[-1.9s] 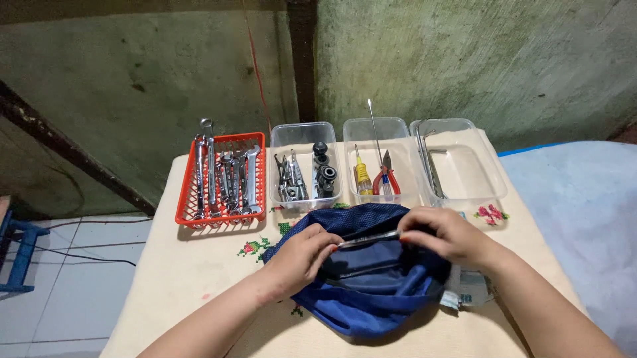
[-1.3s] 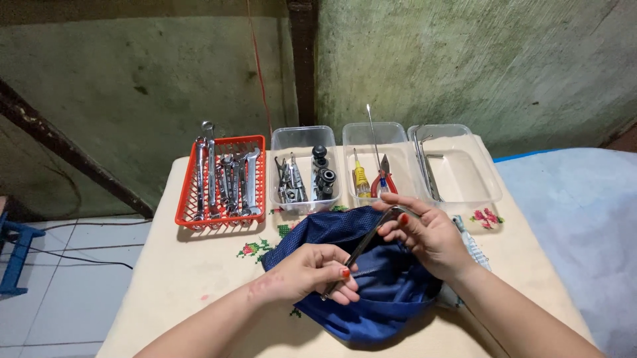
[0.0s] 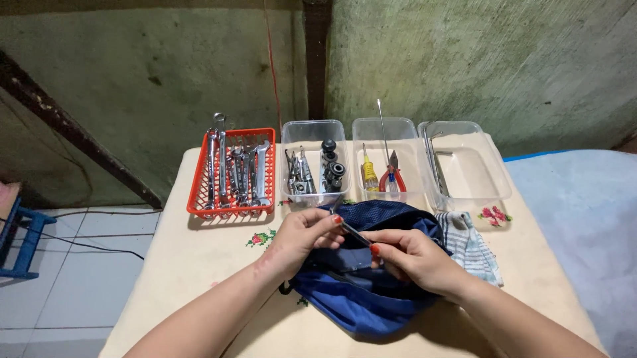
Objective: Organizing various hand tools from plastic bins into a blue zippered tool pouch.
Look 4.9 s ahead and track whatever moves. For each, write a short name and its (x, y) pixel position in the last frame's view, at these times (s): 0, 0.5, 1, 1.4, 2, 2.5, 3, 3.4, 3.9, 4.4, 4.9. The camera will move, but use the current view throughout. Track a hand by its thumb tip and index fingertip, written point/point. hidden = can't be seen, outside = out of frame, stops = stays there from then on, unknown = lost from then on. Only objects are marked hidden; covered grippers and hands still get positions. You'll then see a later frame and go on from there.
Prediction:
L-shaped metal hex key: (355, 235) (357, 208) (360, 201) (360, 219) (366, 228) (444, 152) (459, 151) (452, 167) stops
left hand: (340, 219)/(340, 224) (324, 205)/(326, 198) (324, 211)/(322, 188) (325, 213)/(326, 192) (336, 212)/(334, 193) (440, 113)/(428, 99) (456, 129)/(452, 106) (451, 158)/(449, 142) (446, 179)/(438, 171) (443, 179)/(440, 174) (408, 178)/(421, 167)
right hand: (375, 248)/(355, 235) (401, 215)/(389, 206) (401, 213)/(397, 211) (395, 237)/(382, 236) (400, 255)/(379, 253) (453, 187)/(452, 172) (460, 173)/(462, 163) (457, 182)/(456, 161) (453, 177)/(449, 171) (457, 177)/(449, 184) (453, 184)/(449, 182)

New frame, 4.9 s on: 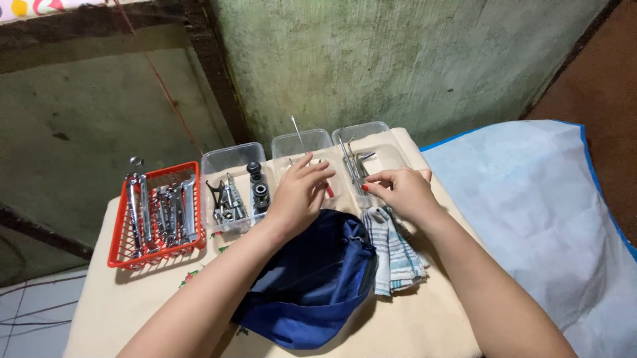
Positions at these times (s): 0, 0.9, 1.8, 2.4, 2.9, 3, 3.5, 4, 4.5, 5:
blue zippered tool pouch: (314, 278) (316, 279) (298, 248) (299, 275) (300, 290) (301, 287) (299, 292) (297, 289) stops
left hand: (324, 186)/(334, 173) (241, 279)/(250, 251) (190, 261)/(210, 230) (230, 310)/(244, 300) (234, 270)/(243, 260) (256, 277)/(261, 262) (274, 336)/(277, 257) (283, 341)/(280, 267) (292, 299)/(283, 252) (290, 306)/(286, 257)
right hand: (366, 183)/(365, 181) (354, 239)/(365, 230) (377, 215)/(353, 199) (395, 253)/(358, 268) (333, 245)/(326, 243) (329, 248)/(310, 239) (313, 320)/(298, 268) (309, 307)/(299, 252) (303, 297)/(291, 252) (301, 298)/(291, 251)

